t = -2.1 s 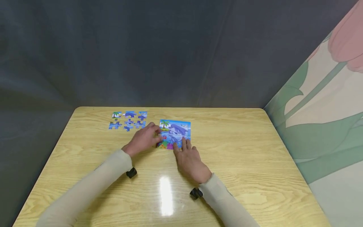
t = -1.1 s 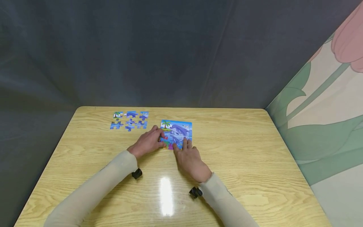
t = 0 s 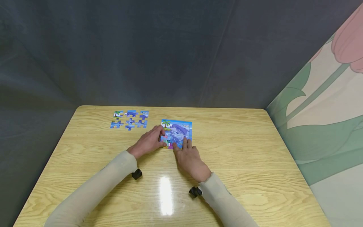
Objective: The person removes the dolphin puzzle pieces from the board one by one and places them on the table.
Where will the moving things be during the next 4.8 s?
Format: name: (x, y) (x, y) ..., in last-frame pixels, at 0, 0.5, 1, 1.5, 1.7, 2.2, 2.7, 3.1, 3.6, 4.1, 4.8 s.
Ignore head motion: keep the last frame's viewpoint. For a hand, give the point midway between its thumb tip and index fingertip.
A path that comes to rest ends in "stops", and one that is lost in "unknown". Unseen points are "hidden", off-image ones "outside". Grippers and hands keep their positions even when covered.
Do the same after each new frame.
puzzle piece with green coral and red fish: (164, 141) (166, 142) (166, 142) (164, 142) (163, 142) (157, 142) (152, 141) (147, 142) (140, 143) (133, 143) (116, 140)
left hand: (170, 140) (170, 138) (170, 138) (169, 139) (168, 139) (160, 137) (155, 137) (150, 138) (143, 140) (135, 137) (118, 134)

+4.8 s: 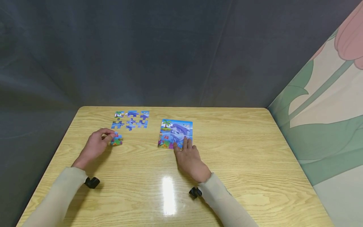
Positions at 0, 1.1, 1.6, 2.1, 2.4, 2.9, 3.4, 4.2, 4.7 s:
left hand: (118, 134) (116, 132) (116, 132) (117, 132) (116, 132) (115, 133) (134, 132) (176, 141) (178, 142)

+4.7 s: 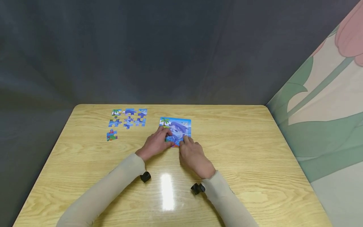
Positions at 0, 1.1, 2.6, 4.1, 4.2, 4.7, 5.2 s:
puzzle piece with dolphin tail and purple coral: (175, 143) (175, 140) (171, 143) (151, 138) (150, 138) (144, 137) (136, 135)
left hand: (177, 140) (177, 140) (170, 138) (153, 134) (152, 134) (144, 134) (137, 132)

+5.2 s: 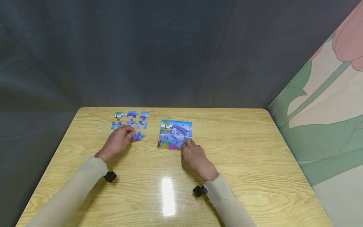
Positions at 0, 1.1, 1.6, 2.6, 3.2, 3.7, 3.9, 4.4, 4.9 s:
puzzle piece with dolphin tail and purple coral: (138, 137) (129, 135) stops
left hand: (139, 134) (130, 132) (131, 131) (160, 142) (176, 144) (185, 143) (187, 143) stops

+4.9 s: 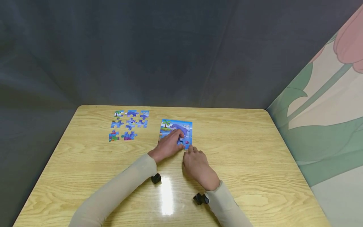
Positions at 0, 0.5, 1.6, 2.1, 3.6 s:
blue puzzle piece with red fish: (187, 143) (182, 141) (157, 137) (146, 136) (143, 134)
left hand: (188, 142) (183, 137) (159, 134) (150, 133) (145, 132)

